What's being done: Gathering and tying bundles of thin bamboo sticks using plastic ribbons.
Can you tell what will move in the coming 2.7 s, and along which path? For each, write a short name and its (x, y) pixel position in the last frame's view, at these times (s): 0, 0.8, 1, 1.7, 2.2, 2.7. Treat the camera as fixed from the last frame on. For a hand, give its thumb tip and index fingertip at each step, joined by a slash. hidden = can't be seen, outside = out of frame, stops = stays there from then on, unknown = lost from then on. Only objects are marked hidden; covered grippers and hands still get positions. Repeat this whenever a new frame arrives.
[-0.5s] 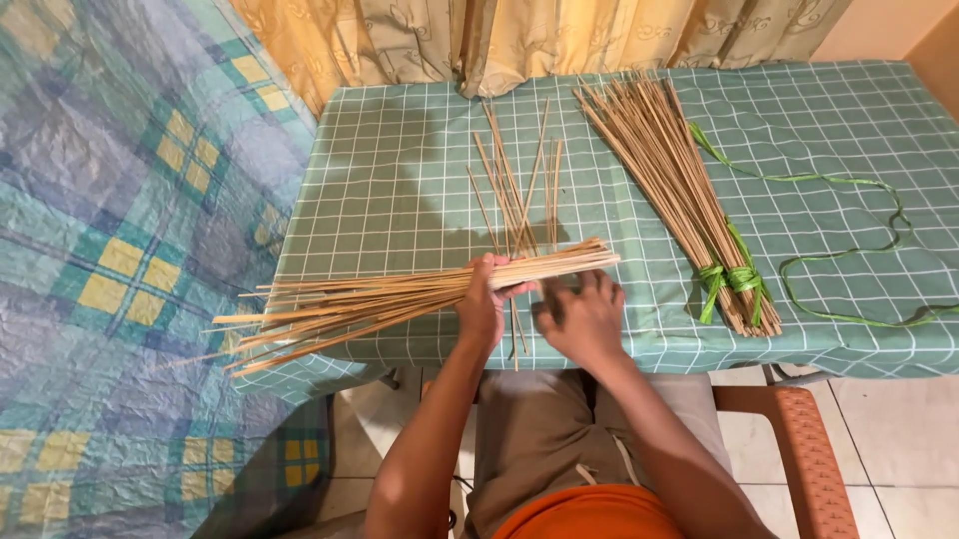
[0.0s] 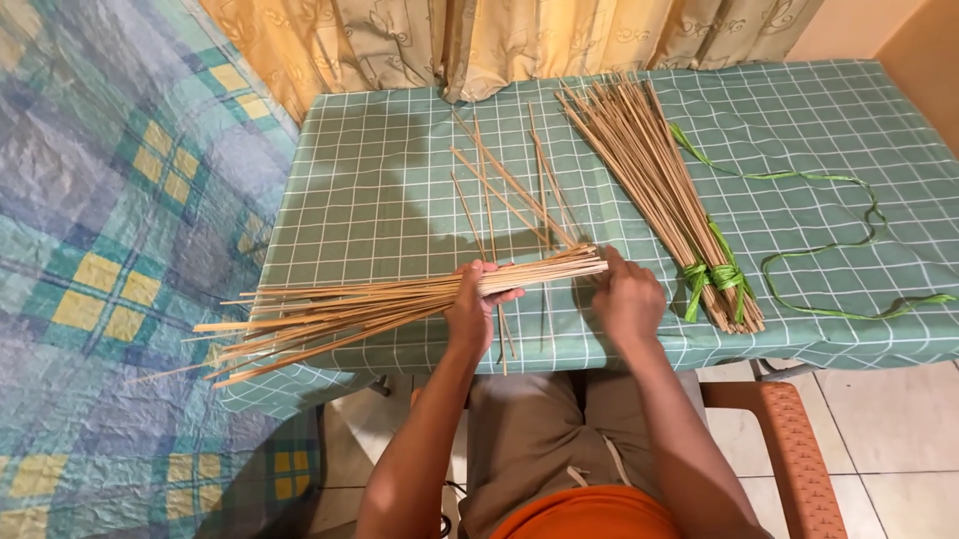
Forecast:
large untied bundle of bamboo sticks: (412, 299) (415, 299) (419, 293) (439, 276) stops
small bunch of thin bamboo sticks: (532, 195) (543, 209) (535, 196) (534, 217) (491, 263) hidden
pair of thin bamboo sticks: hidden hidden (535, 219) (505, 215) stops
left hand: (475, 264)/(491, 273) (482, 264)/(497, 273) (492, 267)/(507, 277) (521, 274)/(529, 255) (525, 278)/(534, 259) (506, 262)/(527, 274)
right hand: (609, 282)/(608, 257) (618, 276)/(628, 252) (628, 275)/(630, 263) (614, 285)/(615, 275) (611, 300)/(599, 291) (609, 296)/(595, 293)

